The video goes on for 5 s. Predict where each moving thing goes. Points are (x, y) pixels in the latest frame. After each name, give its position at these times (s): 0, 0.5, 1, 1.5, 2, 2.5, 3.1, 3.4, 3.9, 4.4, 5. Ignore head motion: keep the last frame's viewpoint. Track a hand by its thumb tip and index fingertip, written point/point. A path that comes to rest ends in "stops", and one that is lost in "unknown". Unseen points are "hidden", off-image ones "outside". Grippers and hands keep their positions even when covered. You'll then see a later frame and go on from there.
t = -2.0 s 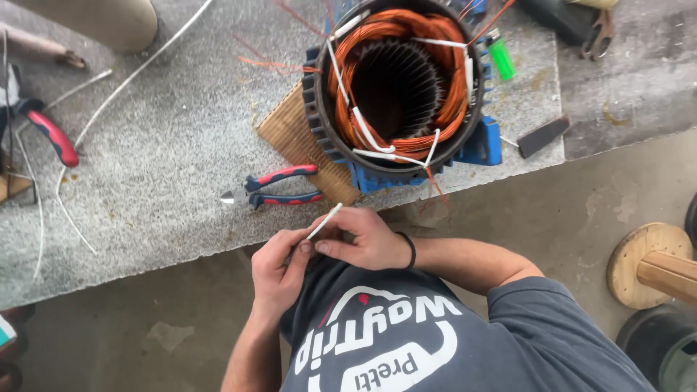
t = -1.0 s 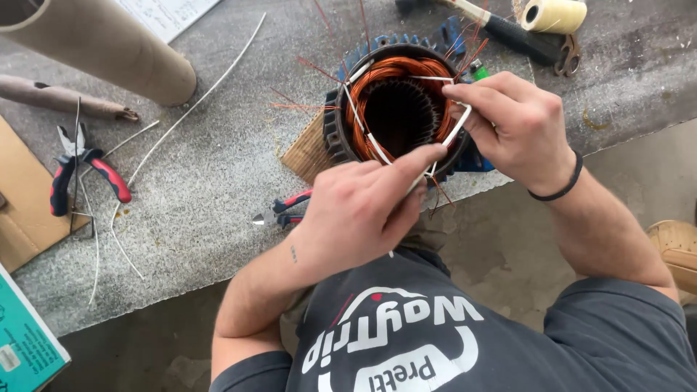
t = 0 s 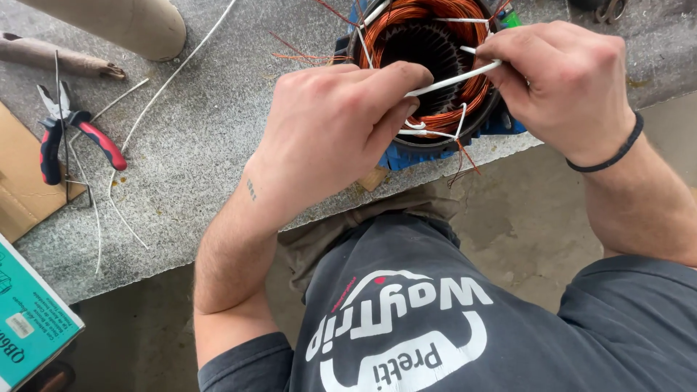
short white insulating sleeve: (427, 89) (421, 75) (418, 77) (415, 81) (409, 80) (400, 44) (390, 26) (401, 17) (405, 24) (396, 39) (399, 45)
left hand: (409, 102)/(417, 79) (397, 94)/(404, 76) (396, 95)/(402, 77) (395, 97)/(401, 79) (388, 91)/(395, 72) (379, 53)/(378, 44) (363, 43)/(370, 26) (368, 49)/(389, 10) (381, 61)/(396, 1) (383, 64)/outside (387, 65)/outside
right hand: (504, 63)/(496, 54) (496, 55)/(499, 45) (496, 56)/(496, 52) (495, 62)/(495, 57) (499, 67)/(497, 60) (499, 52)/(514, 35) (503, 39)/(491, 23) (501, 37)/(483, 28) (503, 40)/(488, 24) (507, 43)/(495, 25) (507, 43)/(492, 19)

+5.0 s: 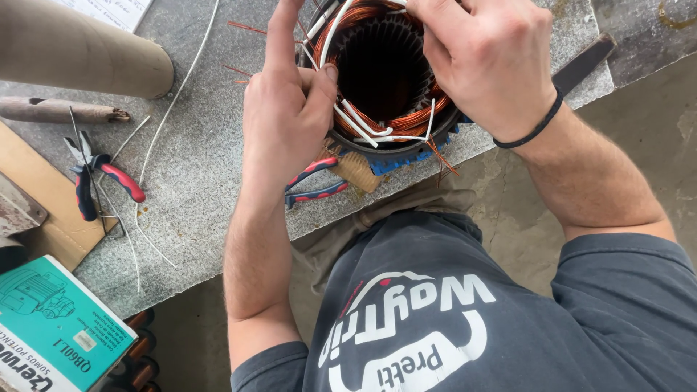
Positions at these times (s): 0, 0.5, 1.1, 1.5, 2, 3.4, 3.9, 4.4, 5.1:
short white insulating sleeve: (325, 54) (328, 56) (326, 57) (327, 57) (338, 38) (310, 57) (193, 172) (197, 196) (196, 192)
left hand: (323, 75)/outside (328, 74)/(324, 43) (323, 74)/(322, 39) (321, 73)/(325, 39) (330, 72)/(330, 51) (293, 94)/(301, 70) (227, 218)/(211, 208) (217, 233)/(195, 226) (218, 228)/(203, 219)
right hand: (445, 26)/(415, 6) (427, 23)/outside (433, 25)/outside (435, 25)/outside (433, 20)/outside (435, 29)/(406, 17) (540, 81)/(546, 61) (507, 67)/(505, 63) (501, 66)/(505, 64)

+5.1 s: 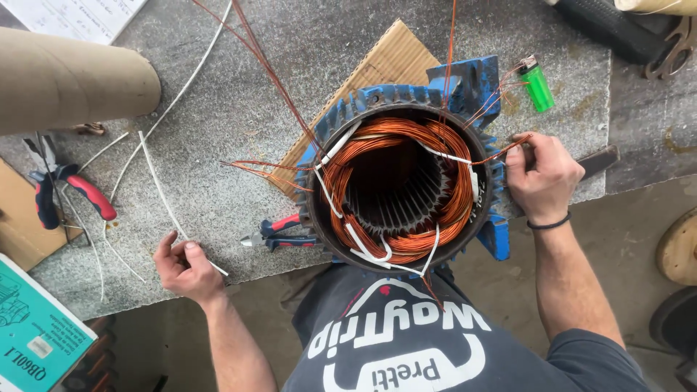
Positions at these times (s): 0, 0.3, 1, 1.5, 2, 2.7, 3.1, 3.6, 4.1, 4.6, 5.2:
short white insulating sleeve: (166, 205) (167, 199) (172, 206) (175, 208) (177, 206) (177, 204) (177, 205) (177, 202) (179, 217) (140, 222) (95, 274)
left hand: (189, 246)/(173, 236) (188, 244)/(178, 232) (190, 245)/(181, 235) (190, 248)/(182, 237) (192, 245)/(183, 236) (193, 245)/(185, 236) (193, 244)/(185, 235) (193, 241)/(186, 232) (195, 243)/(186, 235) (175, 236)/(152, 227) (1, 261)/outside
right hand: (514, 145)/(519, 142) (514, 143)/(521, 142) (515, 144)/(520, 143) (515, 145)/(519, 144) (518, 146)/(519, 144) (519, 143)/(522, 141) (519, 144)/(520, 142) (523, 142)/(526, 140) (532, 145)/(537, 138) (527, 138)/(549, 135) (479, 169)/(501, 157)

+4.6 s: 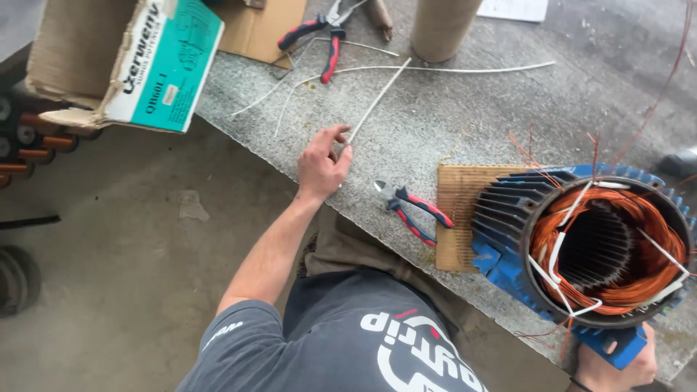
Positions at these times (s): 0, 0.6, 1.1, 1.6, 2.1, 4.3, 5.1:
short white insulating sleeve: (364, 120) (341, 116) stops
large cardboard tube: (444, 22) (444, 22) (444, 22) (444, 22) (444, 22) hidden (374, 64)
left hand: (347, 148)/(346, 128) (332, 56)/(332, 28) unknown
right hand: (599, 316)/(614, 326) (573, 302)/(596, 307) (574, 303)/(594, 305) (574, 299)/(589, 294) (575, 306)/(591, 302) (585, 307)/(608, 301) (581, 303)/(613, 311)

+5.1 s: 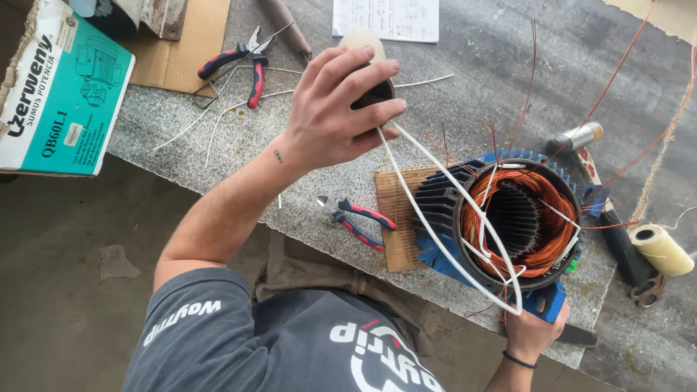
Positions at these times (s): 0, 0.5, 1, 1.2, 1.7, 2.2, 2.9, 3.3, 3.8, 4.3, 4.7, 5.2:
short white insulating sleeve: (280, 203) (280, 203) (280, 203) (280, 203) (280, 203) (280, 203) (280, 203) (280, 203) (239, 164) (257, 181) (258, 208) (266, 211)
long white insulating sleeve: (516, 311) (393, 167) (305, 65) (276, 31) (281, 83) (256, 110) (219, 150) (247, 151) (221, 163) (221, 168) (223, 176) (225, 181)
large cardboard tube: (367, 68) (357, 67) (334, 66) (334, 66) (334, 66) (334, 66) hidden hidden hidden hidden hidden hidden
right hand: (513, 282)/(537, 284) (531, 281)/(536, 287) (527, 278)/(537, 284) (530, 280)/(541, 281) (530, 283)/(539, 278) (529, 292)/(536, 291) (530, 303)/(539, 299) (342, 293)/(338, 285) (276, 207)/(264, 196) (277, 223)/(268, 218) (285, 225)/(281, 216) (296, 226)/(295, 214)

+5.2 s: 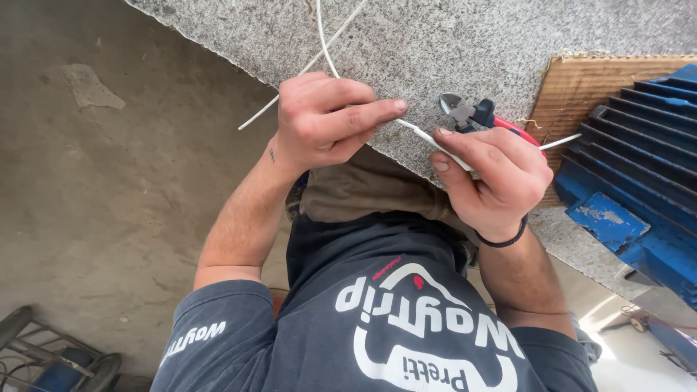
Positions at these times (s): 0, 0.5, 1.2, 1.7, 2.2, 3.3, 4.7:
short white insulating sleeve: (470, 169) (470, 171) (462, 167) (446, 169) (438, 156) (554, 77) outside
long white insulating sleeve: (320, 30) (324, 42) (324, 47) (333, 52) (328, 42) (322, 38) hidden
left hand: (385, 117)/(400, 105) (388, 120)/(403, 109) (381, 120)/(395, 113) (378, 122)/(398, 118) (386, 123)/(394, 116) (355, 123)/(360, 120) (567, 205)/(612, 216)
right hand: (433, 148)/(444, 132) (437, 151)/(452, 138) (428, 144)/(441, 131) (414, 143)/(417, 129) (423, 150)/(426, 139) (450, 130)/(444, 117) outside

